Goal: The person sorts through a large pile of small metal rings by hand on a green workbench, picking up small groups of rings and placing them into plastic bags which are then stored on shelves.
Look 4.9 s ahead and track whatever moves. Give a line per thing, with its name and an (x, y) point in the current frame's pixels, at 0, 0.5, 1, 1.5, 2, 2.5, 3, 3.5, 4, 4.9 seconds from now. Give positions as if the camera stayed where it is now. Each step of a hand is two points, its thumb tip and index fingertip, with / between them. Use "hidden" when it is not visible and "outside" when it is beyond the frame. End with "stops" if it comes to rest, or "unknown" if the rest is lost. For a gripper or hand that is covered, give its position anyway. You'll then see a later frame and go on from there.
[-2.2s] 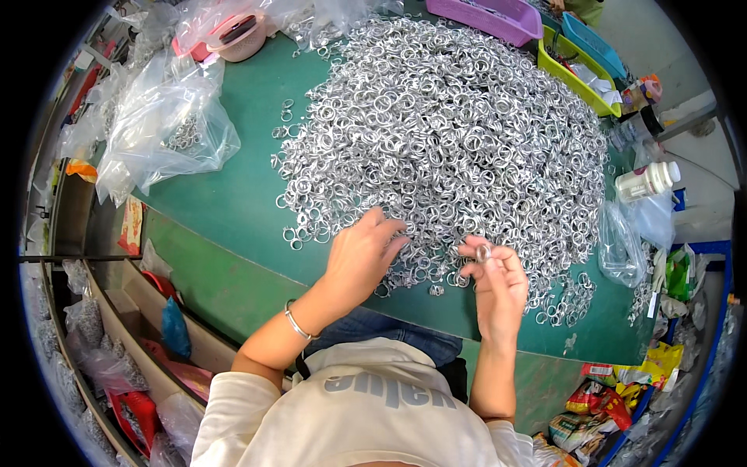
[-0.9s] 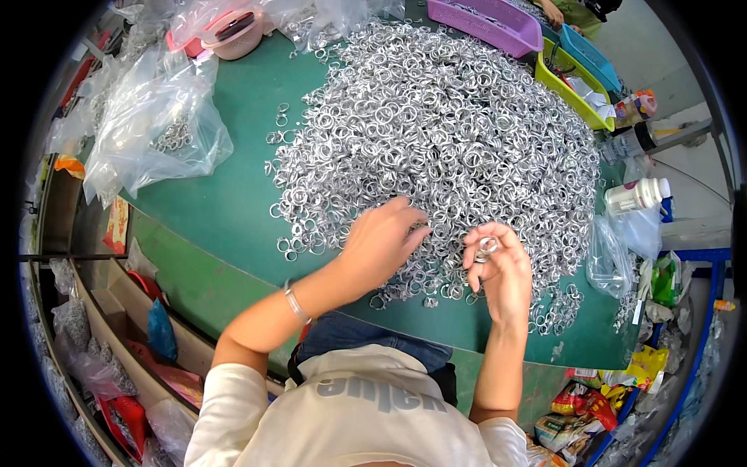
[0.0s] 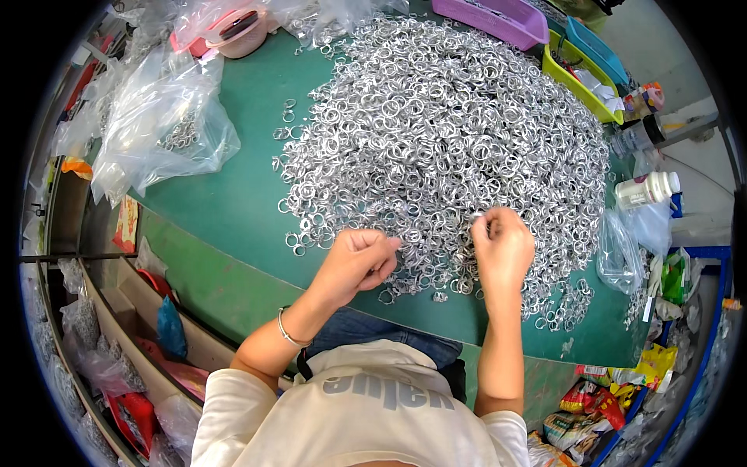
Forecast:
small bunch of metal rings: (490, 253) (486, 260) hidden hidden hidden (402, 216) (426, 252) (420, 259) (427, 264) (438, 264)
left hand: (396, 238)/(373, 268) (383, 261)/(375, 272) (393, 245)/(402, 244) (423, 224)/(424, 206) (425, 196)/(426, 192) (404, 213)/(413, 209) (423, 248)/(428, 238) (419, 252)/(427, 243) (421, 261)/(430, 246) (421, 265)/(433, 244)
right hand: (483, 218)/(487, 226) (507, 263)/(503, 247) (451, 221)/(460, 213) (469, 207)/(471, 198) (482, 241)/(488, 236) (454, 210)/(457, 205) (444, 247)/(438, 245) (442, 260)/(433, 251) (443, 266)/(446, 257) (451, 275)/(448, 262)

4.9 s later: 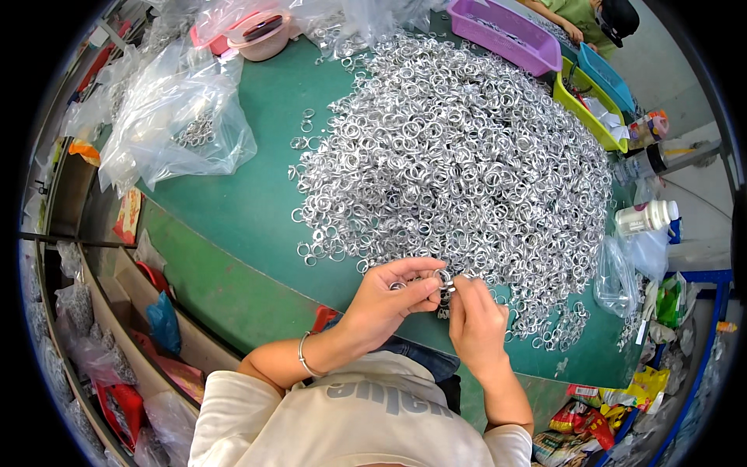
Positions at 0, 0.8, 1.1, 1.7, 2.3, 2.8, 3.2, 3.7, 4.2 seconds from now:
small bunch of metal rings: (445, 283) (446, 307) (445, 301) (390, 288) (403, 285) (409, 275) (288, 194) (197, 130) hidden
left hand: (430, 283)/(441, 263) (442, 299)/(436, 305) (442, 290)/(442, 299) (398, 261)/(413, 265) (386, 249)/(415, 245) (402, 235)/(424, 237) (411, 268)/(432, 263) (198, 133)/(203, 127) (267, 24)/(259, 24)
right hand: (456, 293)/(455, 281) (461, 307)/(454, 299) (456, 304)/(455, 300) (479, 249)/(480, 235) (452, 258)/(426, 250) (430, 271)/(421, 240) (409, 262)/(409, 240) (414, 273)/(409, 268) (459, 285)/(454, 278)

